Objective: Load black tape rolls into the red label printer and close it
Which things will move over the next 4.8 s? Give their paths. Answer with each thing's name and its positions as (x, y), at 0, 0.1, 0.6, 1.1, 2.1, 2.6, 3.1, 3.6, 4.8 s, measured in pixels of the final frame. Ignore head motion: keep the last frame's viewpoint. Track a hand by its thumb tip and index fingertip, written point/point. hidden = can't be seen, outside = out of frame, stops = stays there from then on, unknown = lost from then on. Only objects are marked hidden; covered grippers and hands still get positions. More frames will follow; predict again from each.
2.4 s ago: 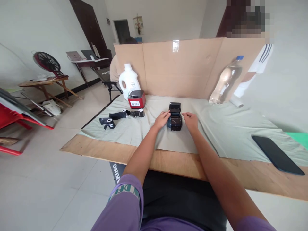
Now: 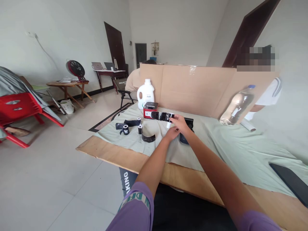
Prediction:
dark blue label printer: (186, 135) (186, 137) (187, 137) (188, 137) (187, 137) (188, 136) (187, 136) (187, 136) (223, 127)
black tape roll: (167, 117) (175, 116) (177, 127) (180, 129) (187, 134) (187, 136) hidden hidden hidden
right hand: (169, 119)/(169, 119) (179, 117)/(178, 118) (183, 126)/(184, 128) (185, 129)/(186, 129) (190, 127)/(188, 124) (192, 127)/(188, 124) (190, 131)/(187, 126) (191, 132)/(188, 126) (227, 126)/(226, 125)

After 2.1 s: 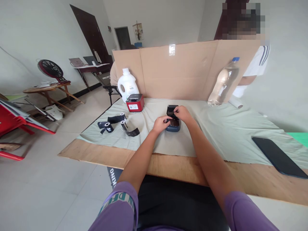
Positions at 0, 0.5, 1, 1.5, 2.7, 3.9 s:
dark blue label printer: (173, 124) (173, 124) (172, 123) (173, 123) (209, 108) (216, 112)
left hand: (169, 122)/(172, 120) (167, 126)/(170, 124) (163, 123)/(168, 117) (164, 122)/(169, 119) (209, 117)/(204, 104) (130, 98)/(130, 99)
right hand: (175, 114)/(173, 111) (176, 113)/(173, 111) (175, 117)/(173, 113) (176, 119)/(173, 113) (212, 107)/(211, 106) unknown

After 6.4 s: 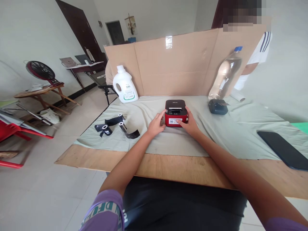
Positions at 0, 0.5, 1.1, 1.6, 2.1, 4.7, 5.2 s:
black tape roll: (125, 128) (125, 128) (125, 128) (125, 128) (125, 128) (142, 115) (176, 113)
left hand: (163, 125)/(166, 110) (162, 119)/(166, 113) (163, 121)/(167, 112) stops
right hand: (177, 121)/(185, 107) (178, 122)/(185, 107) (178, 121)/(186, 105) (178, 122)/(187, 106) (186, 101)/(180, 101) (141, 109)/(144, 106) (177, 105)/(176, 102)

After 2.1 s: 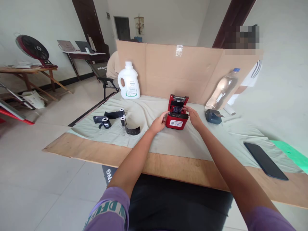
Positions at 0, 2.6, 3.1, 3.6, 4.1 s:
black tape roll: (125, 123) (147, 113) (178, 116) (177, 118) (178, 119)
right hand: (190, 106)/(183, 106) (149, 107)/(151, 105) (180, 109)/(179, 106) (176, 112)/(178, 110) (185, 102)/(186, 97)

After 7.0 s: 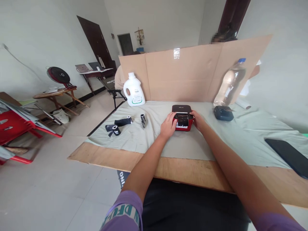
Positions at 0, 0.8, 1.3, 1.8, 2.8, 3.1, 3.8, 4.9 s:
dark blue label printer: (224, 114) (224, 114) (224, 114) (224, 114) (224, 114) (224, 114) (220, 113) (179, 117)
red label printer: (182, 118) (181, 118) (160, 104) (137, 105) stops
left hand: (175, 119)/(176, 112) (177, 122)/(175, 115) (154, 110)/(154, 103) (134, 109)/(131, 105) (180, 136)/(183, 129) (181, 138)/(183, 131) (182, 137)/(183, 131) outside/(213, 226)
right hand: (190, 113)/(188, 111) (183, 122)/(187, 110) (161, 109)/(167, 97) (137, 105)/(141, 99) (207, 109)/(213, 103) (237, 117)/(238, 114) (212, 116)/(227, 113) (174, 123)/(184, 120)

